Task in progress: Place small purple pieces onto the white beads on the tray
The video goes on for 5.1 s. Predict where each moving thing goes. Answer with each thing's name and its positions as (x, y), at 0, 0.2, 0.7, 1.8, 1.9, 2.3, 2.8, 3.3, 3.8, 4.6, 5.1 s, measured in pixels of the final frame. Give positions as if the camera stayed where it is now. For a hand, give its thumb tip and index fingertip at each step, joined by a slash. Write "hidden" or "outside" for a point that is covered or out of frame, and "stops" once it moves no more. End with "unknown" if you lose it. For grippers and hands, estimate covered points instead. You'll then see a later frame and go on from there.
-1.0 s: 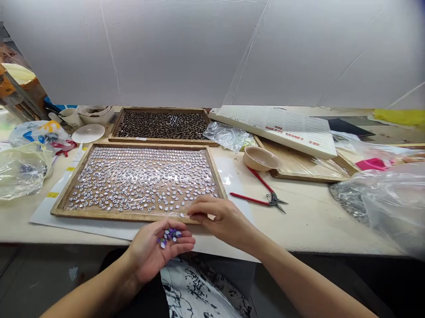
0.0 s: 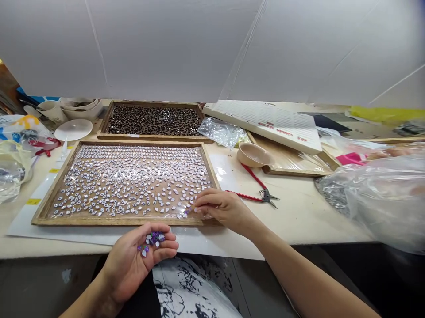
handful of small purple pieces: (151, 242) (148, 243) (149, 249) (164, 237) (163, 236) (164, 235) (165, 236) (162, 239) (162, 238) (170, 236) (176, 234)
left hand: (155, 223)/(167, 230) (152, 225)/(166, 231) (156, 235)/(166, 235) (170, 227)/(177, 224) (170, 227)/(177, 224) (171, 225)/(179, 222) (172, 227)/(179, 224) (169, 228)/(177, 225) (169, 228)/(176, 224) (176, 218)/(188, 221) (187, 222)/(194, 222)
right hand: (198, 205)/(194, 211) (197, 206)/(193, 210) (189, 197)/(180, 201) (200, 203)/(196, 209) (202, 202)/(198, 208) (200, 201)/(198, 206) (191, 206)/(188, 212) (191, 212)/(185, 219) (186, 208)/(184, 214) (186, 226)/(181, 230) (183, 221)/(182, 226)

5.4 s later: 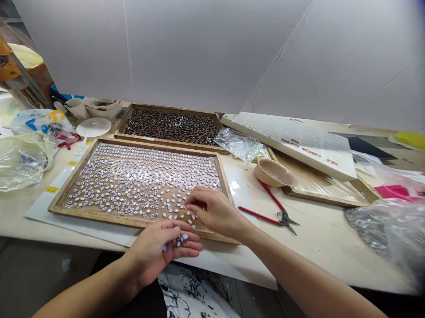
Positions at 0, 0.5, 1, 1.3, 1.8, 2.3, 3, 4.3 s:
handful of small purple pieces: (177, 241) (169, 247) (167, 241) (168, 230) (163, 232) (160, 234) (160, 230) (163, 234)
left hand: (188, 228)/(192, 229) (176, 234)/(185, 233) (174, 225)/(185, 228) (171, 211)/(183, 214) (168, 216)/(181, 220) (163, 218)/(175, 221) (166, 215)/(175, 215) (168, 217)/(180, 221)
right hand: (189, 206)/(186, 210) (176, 190)/(174, 193) (178, 194)/(175, 197) (178, 223)/(172, 225) (175, 196)/(173, 199) (171, 192)/(168, 195) (178, 219)/(174, 222) (176, 191)/(171, 194)

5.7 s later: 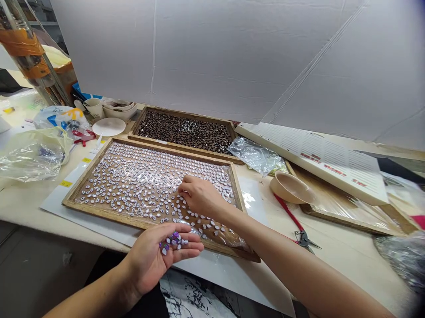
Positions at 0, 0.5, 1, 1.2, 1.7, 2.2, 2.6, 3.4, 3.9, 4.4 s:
handful of small purple pieces: (173, 242) (172, 241) (173, 242) (173, 242) (174, 243) (173, 243) (173, 242) (173, 173) (162, 160) (165, 162)
left hand: (179, 226)/(190, 230) (178, 225)/(190, 229) (178, 225)/(190, 229) (178, 225)/(190, 229) (179, 226)/(191, 231) (178, 226)/(189, 230) (178, 226)/(190, 230) (181, 165)/(190, 162) (169, 154)/(170, 151) (172, 154)/(172, 152)
right hand: (184, 192)/(181, 195) (184, 193)/(179, 196) (183, 192)/(179, 196) (183, 192)/(181, 195) (181, 194)/(179, 196) (181, 196)/(180, 196) (178, 193)/(180, 195) (198, 180)/(194, 183) (184, 188)/(182, 193) (184, 190)/(184, 196)

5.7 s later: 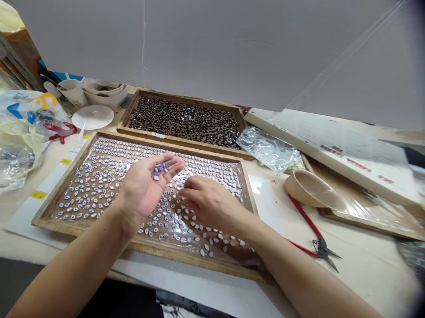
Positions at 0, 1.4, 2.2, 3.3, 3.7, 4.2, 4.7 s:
handful of small purple pieces: (161, 169) (181, 190) (177, 190) (182, 197) (184, 197) (182, 182) (184, 190)
left hand: (170, 158)/(172, 157) (189, 181)/(200, 181) (183, 180)/(191, 183) (187, 183)/(199, 189) (192, 187)/(204, 190) (183, 180)/(188, 174) (189, 183)/(197, 182)
right hand: (188, 196)/(184, 201) (223, 185)/(219, 188) (206, 195)/(201, 199) (199, 193)/(189, 191) (202, 191)/(197, 194) (205, 206)/(202, 209) (208, 198)/(204, 200)

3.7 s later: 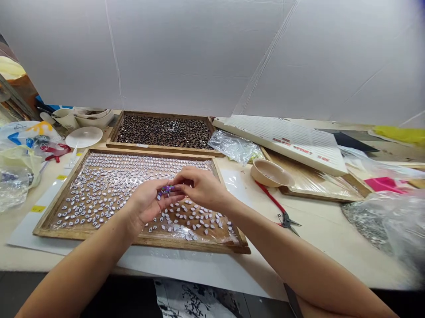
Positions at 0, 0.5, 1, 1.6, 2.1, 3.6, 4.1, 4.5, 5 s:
handful of small purple pieces: (165, 191) (163, 179) (164, 184) (165, 190) (162, 188) (169, 196) (171, 189) (169, 191) (170, 193)
left hand: (171, 182)/(179, 182) (163, 178)/(166, 172) (168, 179)/(172, 177) (171, 181)/(177, 181) (171, 179)/(176, 179) (177, 186)/(184, 186) (173, 188)/(177, 180) (173, 187)/(178, 182) (175, 188)/(180, 183)
right hand: (180, 185)/(176, 187) (187, 199)/(185, 203) (188, 191)/(185, 193) (178, 186)/(169, 185) (194, 201)/(185, 199) (189, 191)/(184, 194) (202, 200)/(200, 203) (200, 200)/(200, 206) (203, 203)/(199, 209)

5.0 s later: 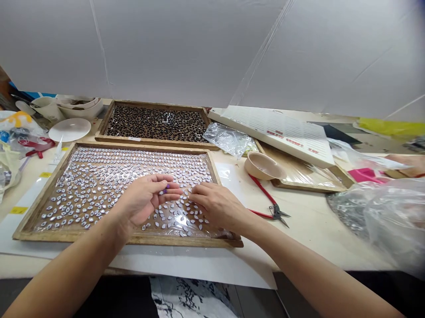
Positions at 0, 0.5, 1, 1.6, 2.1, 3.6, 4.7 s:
handful of small purple pieces: (163, 190) (165, 198) (161, 186) (161, 189) (160, 195) (163, 197) (173, 205)
left hand: (168, 185)/(174, 179) (170, 184)/(180, 187) (164, 185)/(170, 177) (167, 178)/(171, 182) (170, 187)/(176, 184) (174, 187)/(180, 188) (181, 191)/(189, 195)
right hand: (198, 199)/(193, 204) (181, 193)/(170, 194) (192, 193)/(188, 198) (172, 214)/(175, 219) (179, 202)/(174, 206) (183, 222)/(179, 226) (183, 199)/(175, 200)

